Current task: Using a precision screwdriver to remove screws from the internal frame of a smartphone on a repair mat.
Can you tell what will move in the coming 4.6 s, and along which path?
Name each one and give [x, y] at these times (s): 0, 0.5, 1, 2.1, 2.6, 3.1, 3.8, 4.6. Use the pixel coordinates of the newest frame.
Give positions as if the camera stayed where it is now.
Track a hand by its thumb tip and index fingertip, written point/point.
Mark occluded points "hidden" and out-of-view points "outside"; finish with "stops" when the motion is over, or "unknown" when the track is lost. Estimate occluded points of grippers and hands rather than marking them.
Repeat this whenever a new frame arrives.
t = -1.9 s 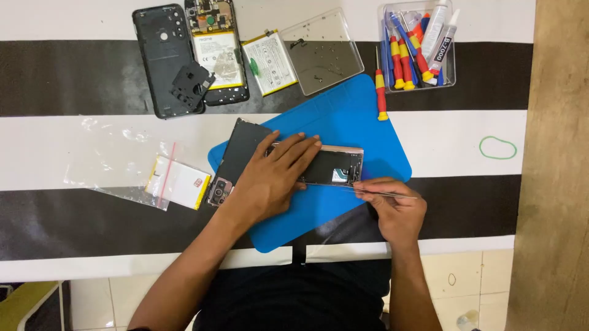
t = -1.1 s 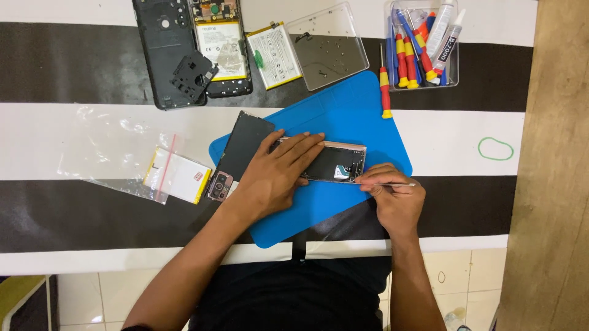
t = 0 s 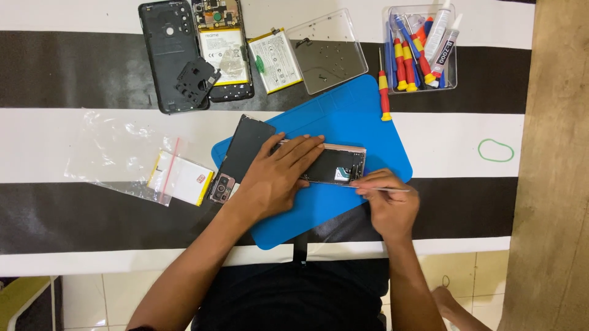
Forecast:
metal tweezers: [376, 188] [380, 213] [380, 218] [353, 192] [350, 195] [355, 198] [361, 195] [361, 189]
left hand: [310, 182]/[324, 147] [321, 186]/[336, 153] [326, 190]/[312, 154] [314, 195]/[295, 159] [314, 193]/[296, 159] [314, 192]/[296, 160] [313, 191]/[310, 170] [312, 191]/[310, 170]
right hand: [356, 184]/[358, 190] [366, 210]/[369, 202] [384, 225]/[378, 211] [349, 186]/[344, 183] [345, 188]/[340, 188] [348, 186]/[343, 190] [356, 184]/[350, 187] [350, 187]/[352, 181]

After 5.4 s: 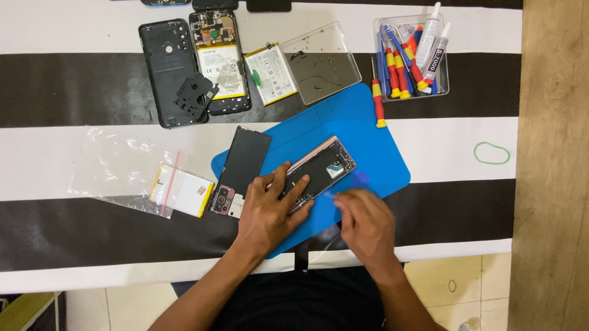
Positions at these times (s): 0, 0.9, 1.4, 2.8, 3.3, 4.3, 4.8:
metal tweezers: [345, 204] [361, 193] [361, 192] [362, 195] [359, 193] [361, 193] [365, 194]
right hand: [336, 202]/[332, 200] [351, 188]/[351, 184] [352, 184]/[351, 185] [353, 187]/[351, 187] [350, 186]/[350, 186] [351, 184]/[348, 183] [354, 187]/[353, 183]

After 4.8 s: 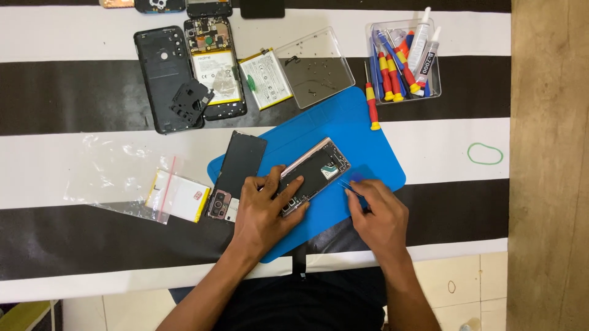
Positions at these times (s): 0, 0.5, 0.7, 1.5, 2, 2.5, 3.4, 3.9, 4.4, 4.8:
opened rose-gold smartphone: [309, 177] [309, 177] [309, 177] [309, 177] [309, 177] [309, 177] [309, 177] [306, 178] [303, 176] [286, 151]
metal tweezers: [361, 196] [361, 183] [363, 182] [361, 193] [369, 191] [375, 184] [351, 195] [352, 195] [352, 192] [336, 179]
left hand: [304, 200]/[302, 178] [305, 201]/[301, 178] [304, 201]/[301, 177] [304, 200]/[303, 178] [304, 201]/[301, 178] [303, 199]/[301, 177] [298, 203]/[284, 163] [296, 204]/[280, 160] [295, 205]/[281, 159] [271, 177]/[285, 167]
right hand: [350, 188]/[349, 185] [351, 180]/[349, 179] [351, 182]/[348, 179] [348, 185]/[346, 181] [359, 183]/[355, 181] [364, 174]/[362, 176] [341, 188]/[344, 181] [343, 190]/[345, 182] [348, 187]/[350, 178] [336, 185]/[353, 157]

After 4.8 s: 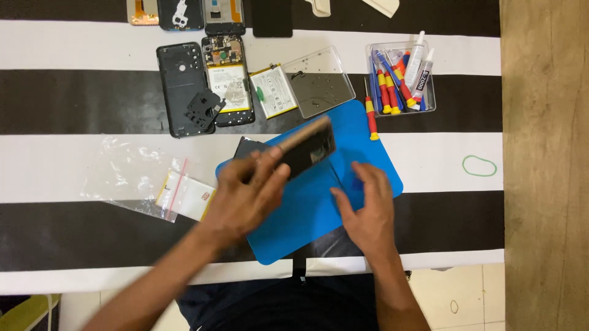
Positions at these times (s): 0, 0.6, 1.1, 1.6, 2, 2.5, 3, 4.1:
opened rose-gold smartphone: [293, 155] [291, 129] [211, 112] [241, 134] [296, 152] [295, 143] [287, 136] [285, 152]
metal tweezers: [338, 177] [258, 85] [281, 91] [306, 97] [350, 170] [345, 172] [336, 166] [382, 169]
left hand: [277, 180]/[291, 169] [272, 161]/[239, 161] [221, 159]/[126, 136] [247, 170]/[196, 146] [287, 182]/[272, 165] [286, 168]/[271, 157] [275, 166]/[265, 160] [276, 179]/[267, 162]
right hand: [338, 190]/[354, 164] [323, 166]/[344, 139] [255, 99]/[253, 85] [321, 99]/[323, 90] [340, 166]/[347, 155] [326, 176]/[324, 164] [316, 174]/[322, 148] [378, 172]/[364, 171]

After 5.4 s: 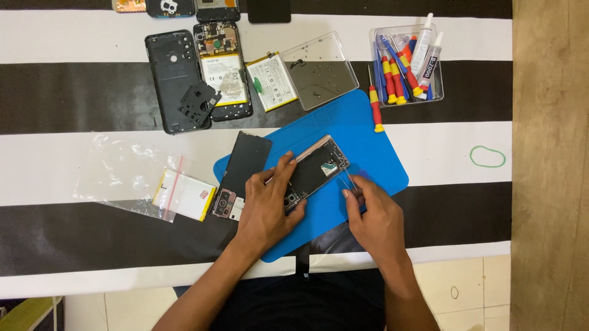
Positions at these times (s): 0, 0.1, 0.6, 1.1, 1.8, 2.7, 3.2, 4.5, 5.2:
metal tweezers: [355, 188] [355, 189] [348, 191] [356, 188] [348, 194] [374, 166] stops
red and yellow screwdriver: [410, 75] [410, 75] [410, 75] [410, 75] [410, 75] [410, 75] [410, 75] [435, 62] [426, 68]
right hand: [346, 192]/[350, 178] [346, 192]/[350, 178] [344, 190]/[342, 180] [355, 186]/[352, 184] [346, 191]/[341, 193] [371, 165]/[372, 158] [406, 107]/[407, 100] [408, 93]/[415, 83] [407, 94]/[412, 92]

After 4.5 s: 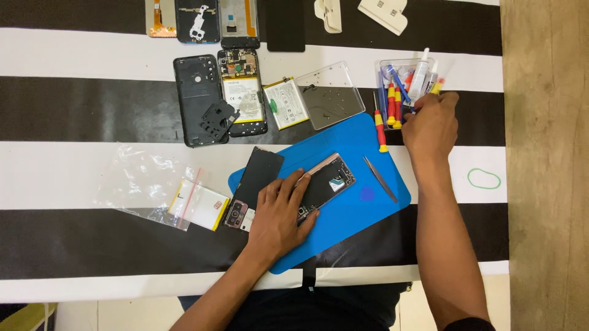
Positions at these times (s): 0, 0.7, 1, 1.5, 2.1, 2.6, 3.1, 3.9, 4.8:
thin dark-handled precision tool: hidden hidden hidden hidden [361, 204] [342, 231] [340, 231] stops
red and yellow screwdriver: [434, 91] [426, 96] [429, 90] [420, 97] [415, 107] stops
left hand: [316, 213]/[309, 175] [316, 213]/[309, 175] [316, 213]/[309, 175] [316, 213]/[309, 175] [319, 214]/[306, 176] [312, 202]/[306, 178] [325, 201]/[325, 170] stops
right hand: [409, 117]/[416, 109] [409, 118]/[414, 117] [425, 114]/[419, 109] [411, 114]/[414, 109] [364, 211]/[351, 198] [337, 229]/[339, 221] [334, 229]/[337, 222] [332, 228]/[335, 224] [333, 228]/[332, 226]

